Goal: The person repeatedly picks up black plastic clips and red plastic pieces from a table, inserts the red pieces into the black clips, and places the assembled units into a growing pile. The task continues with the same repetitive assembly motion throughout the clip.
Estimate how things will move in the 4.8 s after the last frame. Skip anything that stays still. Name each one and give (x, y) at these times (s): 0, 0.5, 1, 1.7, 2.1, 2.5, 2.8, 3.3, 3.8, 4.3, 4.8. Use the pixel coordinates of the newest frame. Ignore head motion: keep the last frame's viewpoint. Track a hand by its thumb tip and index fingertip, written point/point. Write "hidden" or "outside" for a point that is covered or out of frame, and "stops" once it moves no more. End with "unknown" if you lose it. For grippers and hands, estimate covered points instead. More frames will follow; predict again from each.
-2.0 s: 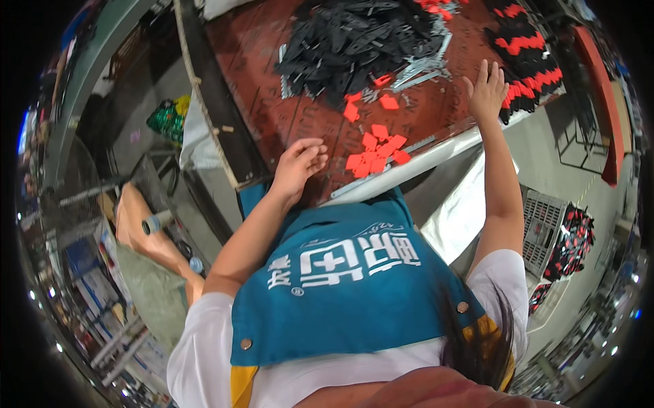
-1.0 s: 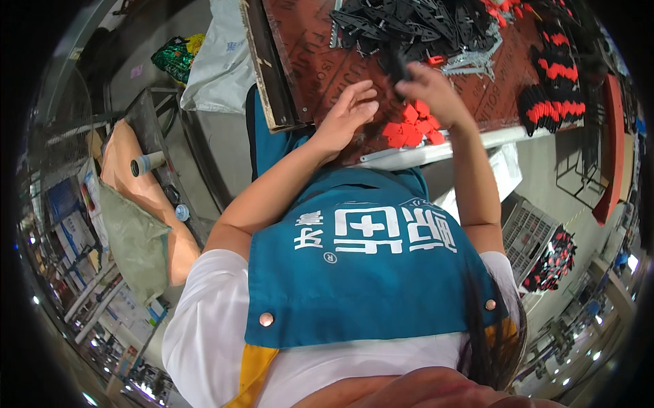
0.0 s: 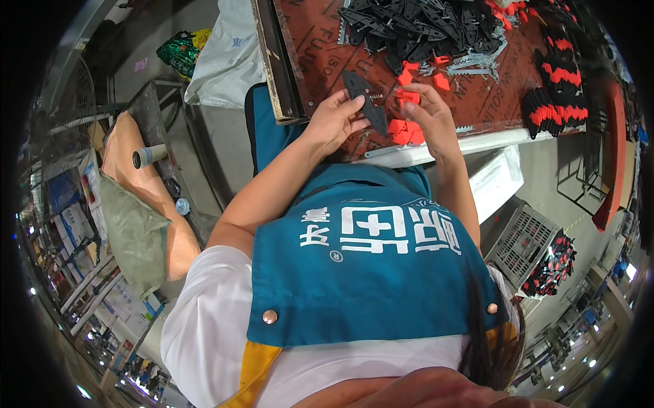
black plastic clip: (365, 101) (362, 95) (370, 99) (368, 105) (371, 101) (465, 90) (524, 108) (529, 115) stops
red plastic piece: (409, 98) (402, 94) (388, 101) (384, 110) (380, 105) (466, 88) (528, 111) stops
black plastic clip: hidden hidden hidden hidden hidden hidden hidden hidden (396, 97) (374, 102) (375, 97)
red plastic piece: (412, 109) (412, 109) (412, 109) (412, 109) (412, 109) (412, 109) (412, 109) (412, 109) (409, 106) (406, 104) (405, 89)
left hand: (361, 97)/(365, 93) (359, 92)/(360, 86) (369, 100)/(369, 93) (364, 110)/(367, 95) (367, 102)/(371, 93) (388, 106)/(387, 94) (358, 100)/(363, 94) (373, 100)/(377, 98) (387, 107)/(391, 103) (371, 106)/(370, 102) (371, 101)/(373, 89)
right hand: (409, 101)/(403, 90) (399, 104)/(395, 89) (393, 105)/(392, 97) (385, 117)/(386, 104) (378, 110)/(388, 91) (451, 93)/(466, 89) (516, 115)/(532, 115) (435, 44)/(437, 25) (406, 104)/(401, 97) (404, 109)/(409, 92) (404, 93)/(407, 82)

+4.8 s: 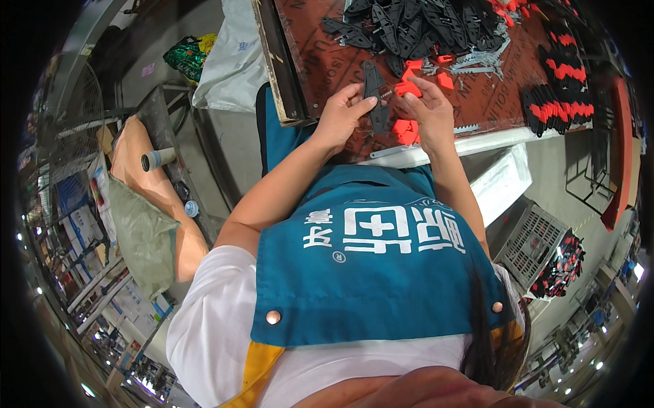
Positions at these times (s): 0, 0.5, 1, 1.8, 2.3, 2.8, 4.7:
black plastic clip: (375, 97) (376, 94) (378, 97) (384, 90) (526, 99) (528, 107) (528, 107)
red plastic piece: (407, 89) (403, 96) (394, 103) (395, 91) (531, 102) stops
black plastic clip: hidden hidden hidden hidden (348, 31) (345, 31) (367, 88)
red plastic piece: (409, 75) (409, 75) (409, 75) (409, 75) (409, 75) hidden (399, 87)
left hand: (374, 102)/(376, 90) (370, 101)/(376, 83) (372, 107)/(369, 72) (381, 98)/(376, 83) (373, 92)/(364, 79) stops
right hand: (406, 93)/(409, 82) (407, 99)/(405, 95) (398, 107)/(398, 103) (387, 110)/(403, 87) (520, 107)/(534, 106) (364, 44)/(359, 26) (403, 88)/(402, 80)

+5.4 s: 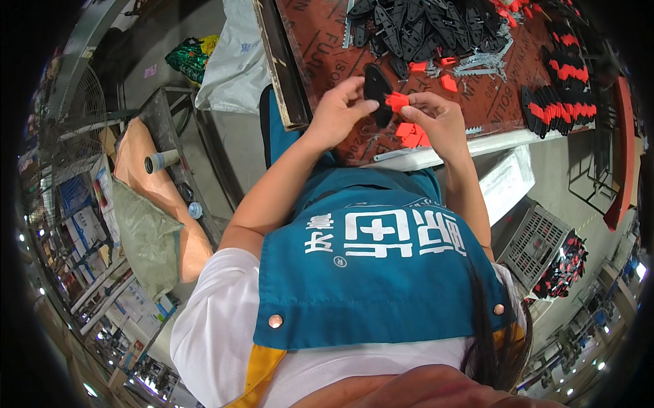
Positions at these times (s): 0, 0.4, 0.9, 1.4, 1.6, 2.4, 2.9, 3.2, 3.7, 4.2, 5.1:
black plastic clip: (378, 95) (379, 108) (434, 92) (529, 111) stops
red plastic piece: (396, 101) (386, 113) (438, 93) (535, 110) stops
black plastic clip: hidden hidden hidden hidden (449, 34) (375, 100) (380, 102) (379, 96) (375, 93) (379, 97) (391, 103)
red plastic piece: (448, 83) (448, 83) (448, 83) (448, 83) (448, 83) (449, 82) (420, 96) (409, 97) (413, 96) (398, 106) (402, 102)
left hand: (375, 102)/(376, 83) (377, 114)/(383, 100) (403, 111)/(409, 97) (385, 110)/(389, 103) (387, 107)/(392, 103) (372, 99)/(377, 94) (375, 110)/(388, 98) (378, 102)/(381, 82) (373, 97)/(374, 105) (379, 103)/(374, 109) (386, 107)/(393, 116)
right hand: (406, 108)/(404, 100) (388, 122)/(393, 116) (424, 106)/(442, 89) (496, 84)/(516, 76) (441, 40)/(460, 31) (443, 84)/(452, 76) (427, 94)/(417, 95) (415, 101)/(408, 97) (419, 100)/(413, 91) (404, 114)/(403, 107) (402, 113)/(411, 98)

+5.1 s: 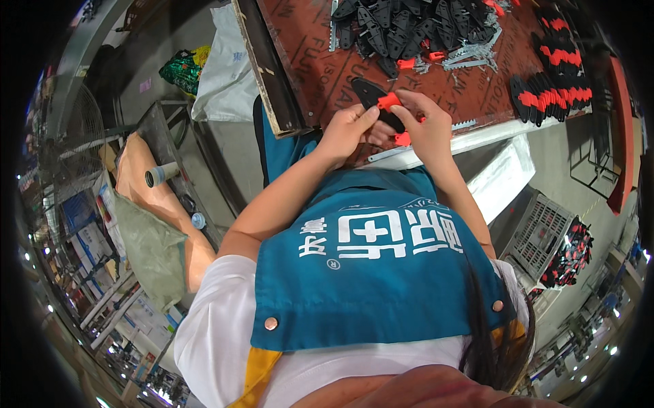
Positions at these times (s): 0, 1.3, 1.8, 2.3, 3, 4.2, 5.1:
black plastic clip: (377, 104) (511, 100) (511, 100) (511, 100) (511, 100) hidden hidden
red plastic piece: (388, 102) (517, 98) (517, 98) (517, 98) (517, 98) hidden hidden
black plastic clip: hidden (413, 41) (357, 97) (358, 98) (361, 97) (502, 93) (502, 101)
red plastic piece: (436, 56) (436, 56) (436, 56) (415, 69) (387, 99) (511, 96) (509, 99)
left hand: (375, 108)/(383, 116) (362, 113)/(369, 111) (359, 97)/(362, 95) (362, 99)/(363, 88) (366, 96)/(370, 86) (361, 97)/(368, 89) (371, 103)/(362, 81)
right hand: (391, 113)/(399, 97) (417, 58)/(413, 46) (444, 77)/(440, 66) (419, 74)/(423, 68) (395, 105)/(391, 93) (499, 101)/(517, 93) (412, 58)/(404, 57)

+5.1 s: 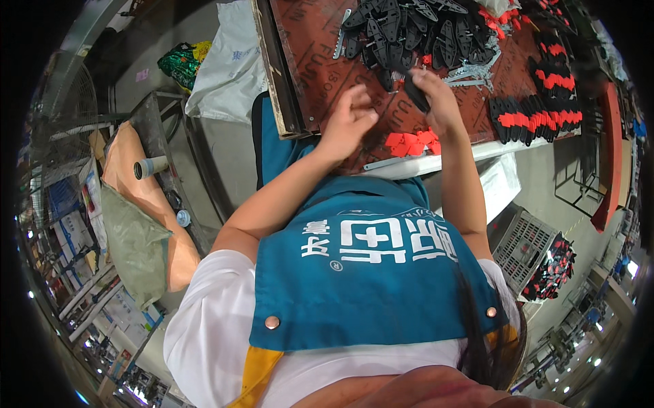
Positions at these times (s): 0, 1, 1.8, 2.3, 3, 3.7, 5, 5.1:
black plastic clip: (415, 93) (359, 107) (361, 105) (365, 115) (379, 109) (493, 124) stops
red plastic piece: (399, 75) hidden (386, 109) (384, 118) (391, 109) (499, 123) stops
left hand: (373, 113)/(366, 91) (357, 107)/(357, 101) (363, 109)/(366, 98) (366, 121)/(371, 112) (375, 109)/(385, 104) (364, 111)/(368, 105) (358, 113)/(362, 106) (362, 114)/(367, 107)
right hand: (417, 74)/(408, 71) (408, 83)/(407, 70) (392, 116)/(389, 106) (390, 124)/(388, 113) (381, 124)/(398, 100) (438, 90)/(454, 74) (435, 137)/(439, 128) (431, 135)/(435, 125)

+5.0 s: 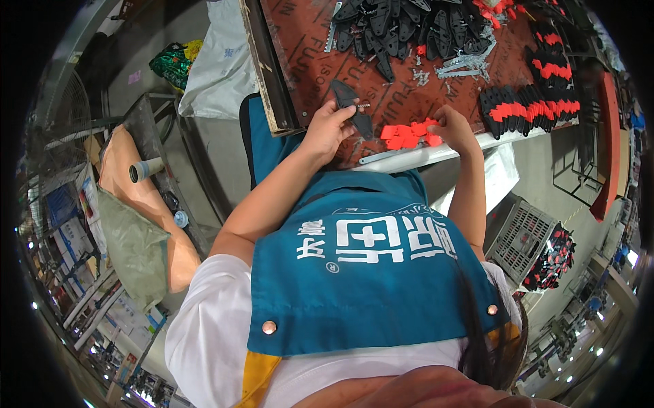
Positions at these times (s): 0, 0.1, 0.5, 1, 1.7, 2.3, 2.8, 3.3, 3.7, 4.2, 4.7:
black plastic clip: (352, 109) (356, 109) (361, 109) (361, 104) (362, 108) (374, 116) (453, 97) (484, 118) stops
red plastic piece: (431, 124) (428, 124) (413, 98) (385, 102) (381, 109) (382, 119) (455, 100) (489, 116) stops
black plastic clip: hidden hidden hidden hidden hidden hidden hidden (431, 41) (429, 48) (360, 137) (364, 123)
left hand: (352, 106)/(356, 100) (357, 107)/(361, 101) (361, 110)/(367, 102) (360, 105)/(363, 96) (364, 115)/(367, 102) (376, 120)/(379, 111) (387, 117)/(388, 108) (357, 117)/(363, 112) (353, 111)/(362, 110) (367, 125)/(371, 123) (359, 117)/(367, 112)
right hand: (431, 129)/(436, 120) (427, 127)/(432, 116) (414, 101)/(409, 89) (396, 105)/(392, 96) (391, 113)/(390, 104) (384, 123)/(388, 114) (442, 103)/(458, 100) (438, 54)/(458, 56) (435, 59)/(436, 57) (418, 101)/(416, 93) (422, 120)/(421, 110)

